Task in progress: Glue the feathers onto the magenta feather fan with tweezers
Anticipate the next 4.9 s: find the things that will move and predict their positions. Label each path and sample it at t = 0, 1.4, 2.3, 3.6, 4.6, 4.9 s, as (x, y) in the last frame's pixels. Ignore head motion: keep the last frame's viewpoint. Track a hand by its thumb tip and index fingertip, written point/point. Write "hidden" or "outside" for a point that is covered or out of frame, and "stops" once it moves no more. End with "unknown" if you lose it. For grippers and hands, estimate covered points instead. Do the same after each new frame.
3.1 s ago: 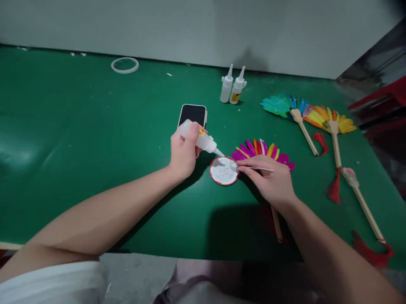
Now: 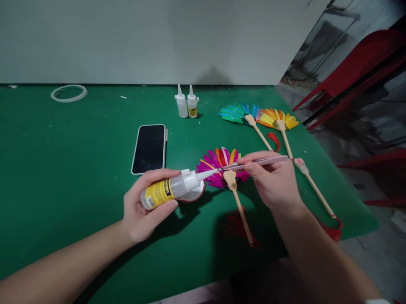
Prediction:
glue bottle with yellow label: (174, 187) (182, 190) (169, 171) (172, 172) stops
pink tweezers: (255, 164) (262, 160) (303, 138) (254, 153) stops
left hand: (171, 203)/(172, 174) (184, 202)/(183, 179) (173, 183)/(162, 155) (171, 184)/(170, 162) stops
right hand: (242, 163)/(237, 161) (248, 160)/(248, 157) (291, 133)/(289, 132) (244, 155)/(241, 158) stops

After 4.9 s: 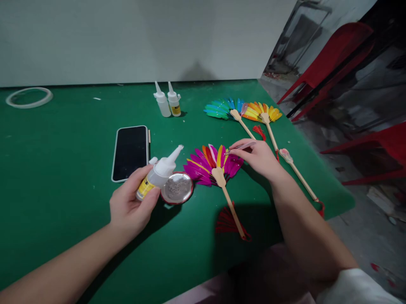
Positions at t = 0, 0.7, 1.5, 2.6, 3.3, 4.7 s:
glue bottle with yellow label: (157, 177) (167, 159) (223, 141) (221, 141) (224, 147) (130, 176)
pink tweezers: (241, 148) (240, 148) (240, 146) (241, 147) (240, 148) (220, 167)
left hand: (156, 188)/(153, 166) (189, 164)/(184, 157) (226, 152)/(222, 147) (224, 153)/(220, 149) (225, 158)/(223, 154) (150, 169)/(138, 167)
right hand: (231, 151)/(229, 152) (230, 154)/(227, 153) (231, 153)/(228, 152) (231, 154)/(228, 152) (233, 154)/(227, 151) (200, 172)/(197, 168)

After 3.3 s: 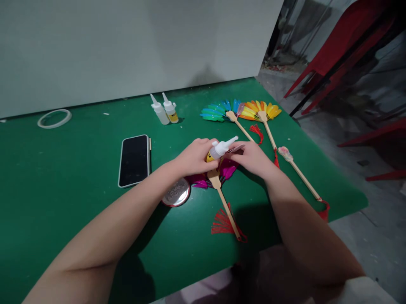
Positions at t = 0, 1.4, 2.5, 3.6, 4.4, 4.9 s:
glue bottle with yellow label: (218, 150) (131, 183) (137, 173) stops
pink tweezers: (233, 150) (203, 172) (183, 192) (175, 190) (180, 182) (181, 184)
left hand: (219, 161)/(217, 157) (148, 176)/(138, 174) (148, 179)/(141, 171) stops
right hand: (227, 156)/(222, 154) (186, 177)/(183, 174) (184, 189)/(173, 188) (177, 188)/(176, 188) (179, 188)/(177, 192) (180, 188)/(181, 192)

